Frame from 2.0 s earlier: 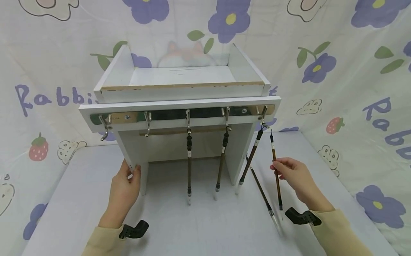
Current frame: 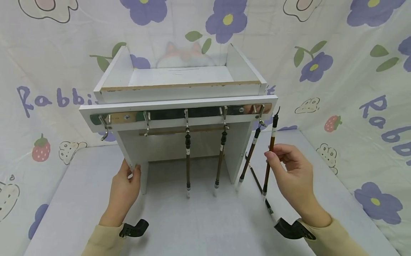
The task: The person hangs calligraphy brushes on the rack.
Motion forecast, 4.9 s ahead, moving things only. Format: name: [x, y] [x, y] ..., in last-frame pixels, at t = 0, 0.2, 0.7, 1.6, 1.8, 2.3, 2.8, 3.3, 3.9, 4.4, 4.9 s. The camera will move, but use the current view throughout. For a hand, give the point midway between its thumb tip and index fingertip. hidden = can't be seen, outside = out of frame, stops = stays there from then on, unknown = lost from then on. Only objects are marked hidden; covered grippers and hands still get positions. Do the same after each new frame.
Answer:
brown-handled calligraphy brush: [270, 158] [263, 158] [245, 161] [205, 165] [200, 167] [183, 169] [178, 167] [177, 165] [177, 163] [181, 163] [181, 165]
right hand: [266, 150] [260, 152] [242, 157] [208, 164] [203, 166] [189, 168] [182, 166] stops

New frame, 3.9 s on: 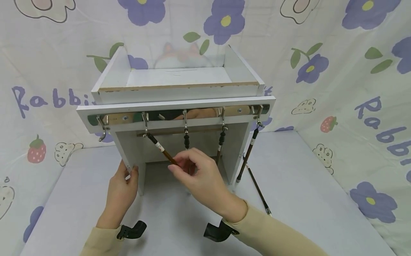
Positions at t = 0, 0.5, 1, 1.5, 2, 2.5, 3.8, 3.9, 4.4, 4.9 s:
brown-handled calligraphy brush: [176, 164] [179, 164] [179, 166] [182, 163] [183, 165] [175, 170] [155, 165] stops
right hand: [179, 163] [182, 162] [182, 164] [183, 161] [191, 171] [188, 183] [177, 181] [180, 181] [204, 175] [221, 173]

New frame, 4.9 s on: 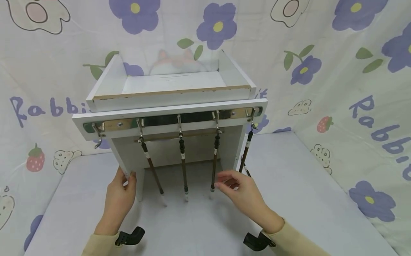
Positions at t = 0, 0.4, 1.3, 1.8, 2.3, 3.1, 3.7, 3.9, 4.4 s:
dark-handled calligraphy brush: [249, 174] [249, 174] [249, 174] [256, 191] [255, 191] [256, 187] [262, 183] [261, 179] [261, 175]
right hand: [218, 176] [230, 176] [249, 175] [252, 173] [250, 175] [250, 177] [254, 172] [255, 168] [256, 165]

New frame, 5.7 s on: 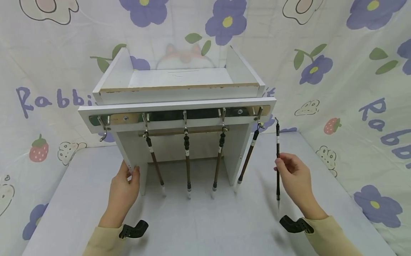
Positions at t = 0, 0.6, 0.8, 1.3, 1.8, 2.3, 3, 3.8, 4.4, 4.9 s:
dark-handled calligraphy brush: [278, 166] [280, 159] [281, 157] [276, 156] [260, 156] [236, 161] [209, 168] [171, 171] [150, 169] [150, 169]
right hand: [274, 155] [276, 152] [276, 151] [272, 151] [258, 153] [235, 158] [211, 165] [178, 169] [158, 167] [157, 166]

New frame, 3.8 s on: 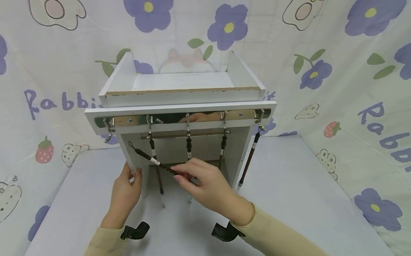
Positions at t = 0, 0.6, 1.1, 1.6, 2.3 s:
dark-handled calligraphy brush: [173, 172] [153, 171] [153, 170] [158, 171] hidden
right hand: [181, 171] [161, 168] [160, 168] [164, 168] unknown

